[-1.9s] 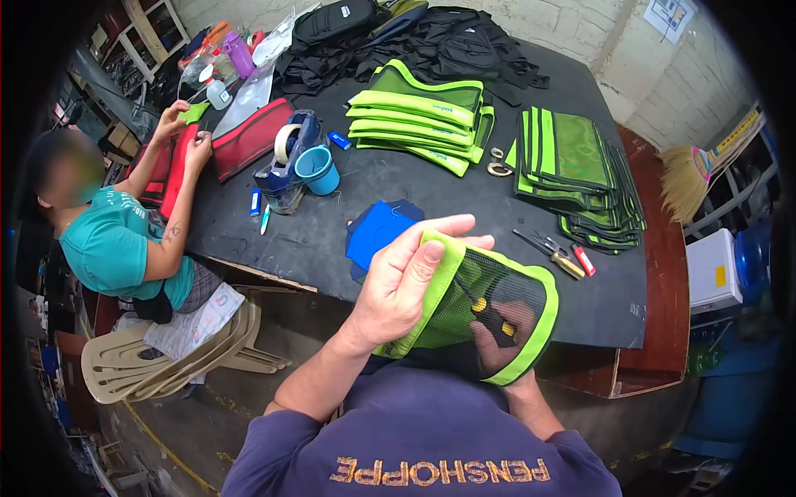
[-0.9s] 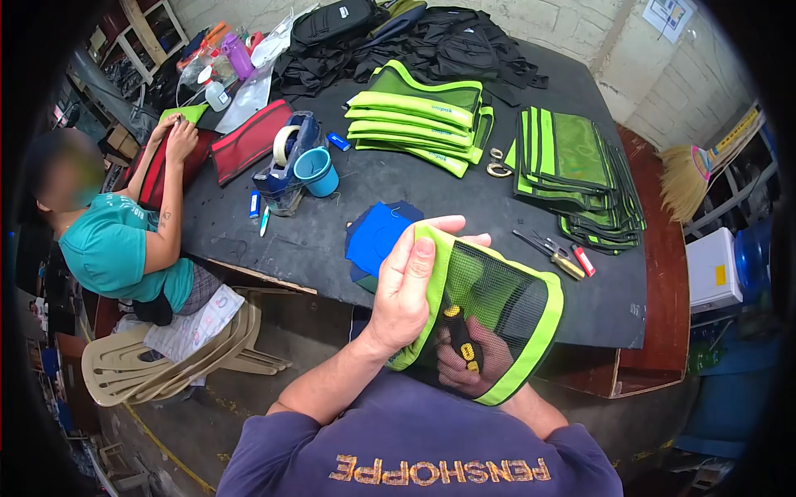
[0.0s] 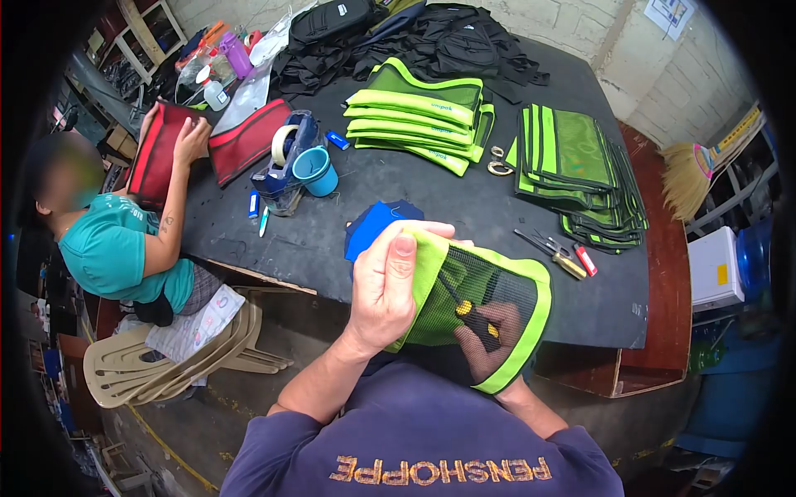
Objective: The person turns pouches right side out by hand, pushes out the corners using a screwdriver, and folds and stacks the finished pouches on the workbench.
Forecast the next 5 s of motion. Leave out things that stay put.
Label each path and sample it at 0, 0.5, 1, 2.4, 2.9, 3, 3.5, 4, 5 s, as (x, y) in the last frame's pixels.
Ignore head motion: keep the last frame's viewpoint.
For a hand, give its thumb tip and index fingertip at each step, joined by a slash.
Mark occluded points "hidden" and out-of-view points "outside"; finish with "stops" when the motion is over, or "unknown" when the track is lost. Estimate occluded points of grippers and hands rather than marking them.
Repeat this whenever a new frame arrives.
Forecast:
green mesh zipper pouch: (470, 311) (479, 314) (474, 301) (400, 260) (416, 251) (410, 257) (470, 246) (492, 220) (383, 327)
black and yellow screwdriver: (470, 314) (453, 327) (457, 314) (536, 263) stops
left hand: (407, 233)/(447, 234) (413, 235)/(452, 249) (416, 223)/(443, 233) (359, 290)/(350, 297) (367, 267)/(365, 251) (375, 262)/(367, 240) (395, 226)/(411, 220) (421, 233)/(406, 223) (400, 277)/(401, 269)
right hand: (453, 332)/(472, 313) (449, 335)/(453, 322) (474, 325)/(462, 325) (433, 258)/(439, 218) (430, 249)/(443, 185) (440, 268)/(446, 230) (543, 220)/(528, 208) (546, 226)/(649, 175) (436, 289)/(425, 292)

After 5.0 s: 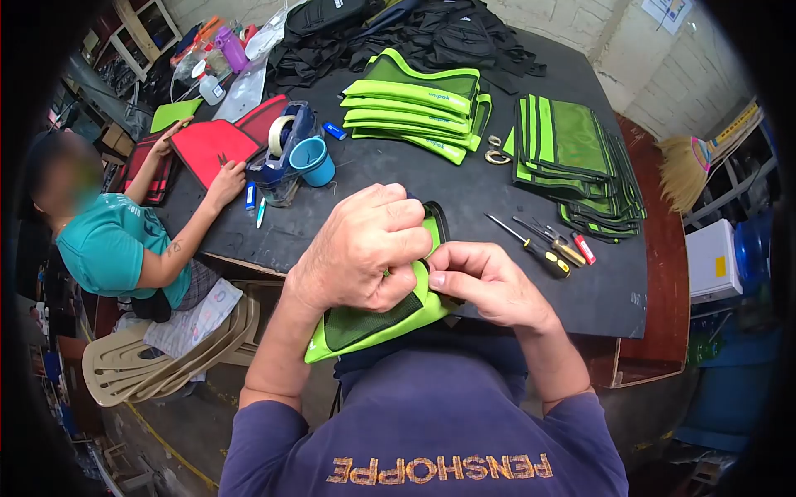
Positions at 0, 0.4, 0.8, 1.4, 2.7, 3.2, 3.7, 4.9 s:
green mesh zipper pouch: (383, 313) (400, 252) (403, 236) (413, 212) (293, 302) outside (376, 52) (418, 64)
left hand: (400, 262)/(401, 253) (402, 292)/(402, 241) (359, 266)/(378, 239) (368, 232)/(384, 203) (331, 190)/(347, 159) (381, 240)/(381, 232) (388, 244)/(388, 236) (390, 248)/(390, 242)
right hand: (436, 274)/(426, 278) (443, 242)/(423, 244) (419, 266)/(415, 249) (436, 232)/(398, 217) (369, 248)/(389, 171) (461, 12)/(448, 12) (445, 62)/(456, 44) (592, 150)/(610, 148)

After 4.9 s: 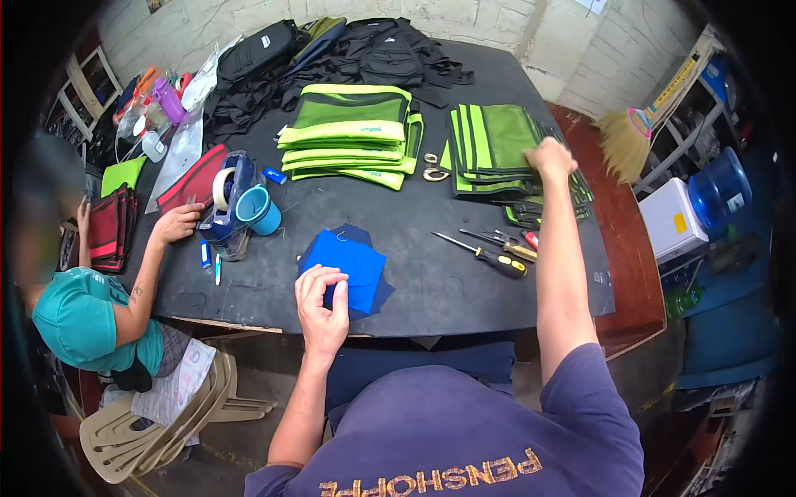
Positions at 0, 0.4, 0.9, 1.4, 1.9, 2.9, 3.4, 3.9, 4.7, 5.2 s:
green mesh zipper pouch: (507, 137) (517, 122) (355, 207) (361, 221) (395, 214) (355, 243) (367, 227) (359, 231) (337, 246) (360, 222)
left hand: (345, 285)/(345, 280) (387, 294)/(388, 285) (311, 222)/(315, 194) (317, 231)/(307, 205) (382, 263)/(364, 230) (295, 231)/(286, 196) (365, 258)/(373, 243) (327, 242)/(306, 213) (331, 231)/(283, 203) (360, 206)/(336, 189)
right hand: (528, 147)/(545, 142) (538, 120)/(551, 116) (468, 247)/(478, 218) (439, 262)/(437, 241) (422, 261)/(436, 253) (427, 354)/(437, 341) (389, 285)/(386, 225) (397, 282)/(373, 267) (377, 317)/(360, 281) (401, 296)/(386, 235)

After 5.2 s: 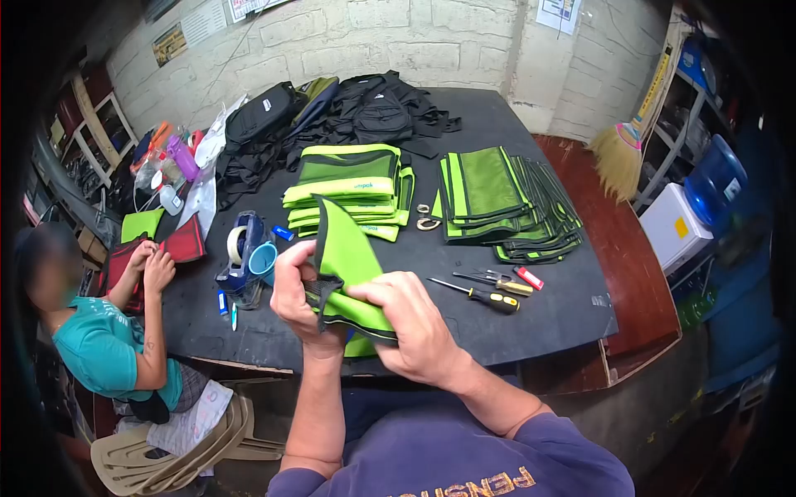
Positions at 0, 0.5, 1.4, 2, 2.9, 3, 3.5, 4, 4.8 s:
green mesh zipper pouch: (348, 273) (369, 284) (353, 306) (340, 290) (413, 335) (418, 328) (410, 341) (411, 348) (401, 351)
left hand: (341, 261)/(322, 248) (372, 260)/(350, 254) (353, 278)/(319, 261) (341, 267)/(326, 241) (401, 312)/(389, 289) (413, 318)/(401, 298) (395, 315)/(401, 305) (393, 328)/(406, 311) (380, 339)/(401, 314)
right hand: (383, 334)/(363, 284) (400, 318)/(379, 261) (364, 329)/(343, 290) (362, 318)/(352, 276) (397, 266)/(395, 249) (389, 259)/(394, 245) (370, 262)/(394, 257) (362, 267)/(387, 263) (368, 270)/(394, 267)

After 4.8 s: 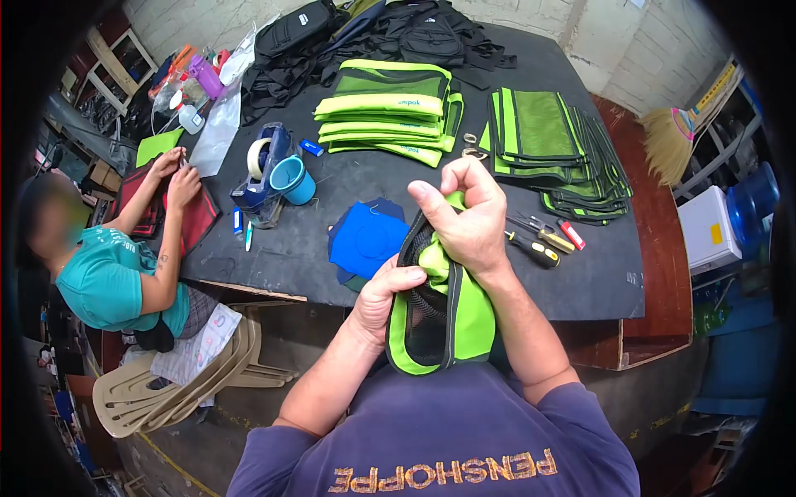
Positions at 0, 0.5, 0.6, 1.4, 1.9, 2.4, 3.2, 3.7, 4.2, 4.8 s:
green mesh zipper pouch: (439, 292) (406, 289) (396, 294) (397, 308) (398, 310) (401, 308) (397, 302) (391, 307) (385, 317) (346, 271)
left hand: (417, 275)/(443, 249) (397, 254)/(420, 231) (400, 253)/(417, 228) (406, 263)/(420, 243) (410, 267)/(423, 247) (419, 258)/(428, 247) (386, 254)/(379, 242) (376, 285)/(368, 281) (377, 279)/(363, 270) (317, 286)/(303, 258)
right hand: (413, 190)/(445, 192) (430, 244)/(439, 199) (429, 264)/(426, 211) (434, 287)/(413, 253) (437, 292)/(416, 258) (439, 294)/(418, 261) (417, 276)/(417, 243) (424, 262)/(432, 221) (409, 259)/(395, 224) (419, 212)/(423, 168)

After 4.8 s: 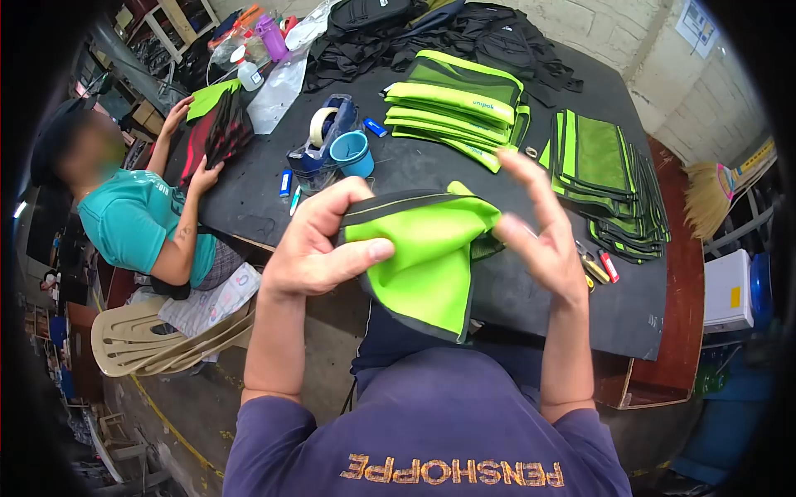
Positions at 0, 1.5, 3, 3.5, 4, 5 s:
green mesh zipper pouch: (420, 255) (450, 251) (425, 270) (423, 292) (449, 253) (493, 258)
left hand: (389, 264)/(376, 232) (447, 227)/(420, 185) (439, 234)/(420, 211) (432, 236)/(429, 218) (454, 234)/(441, 204) (491, 261)/(499, 244)
right hand: (495, 213)/(506, 171) (455, 274)/(479, 265) (440, 316)/(451, 266) (476, 187)/(467, 183) (456, 251)/(462, 218) (489, 189)/(498, 190)

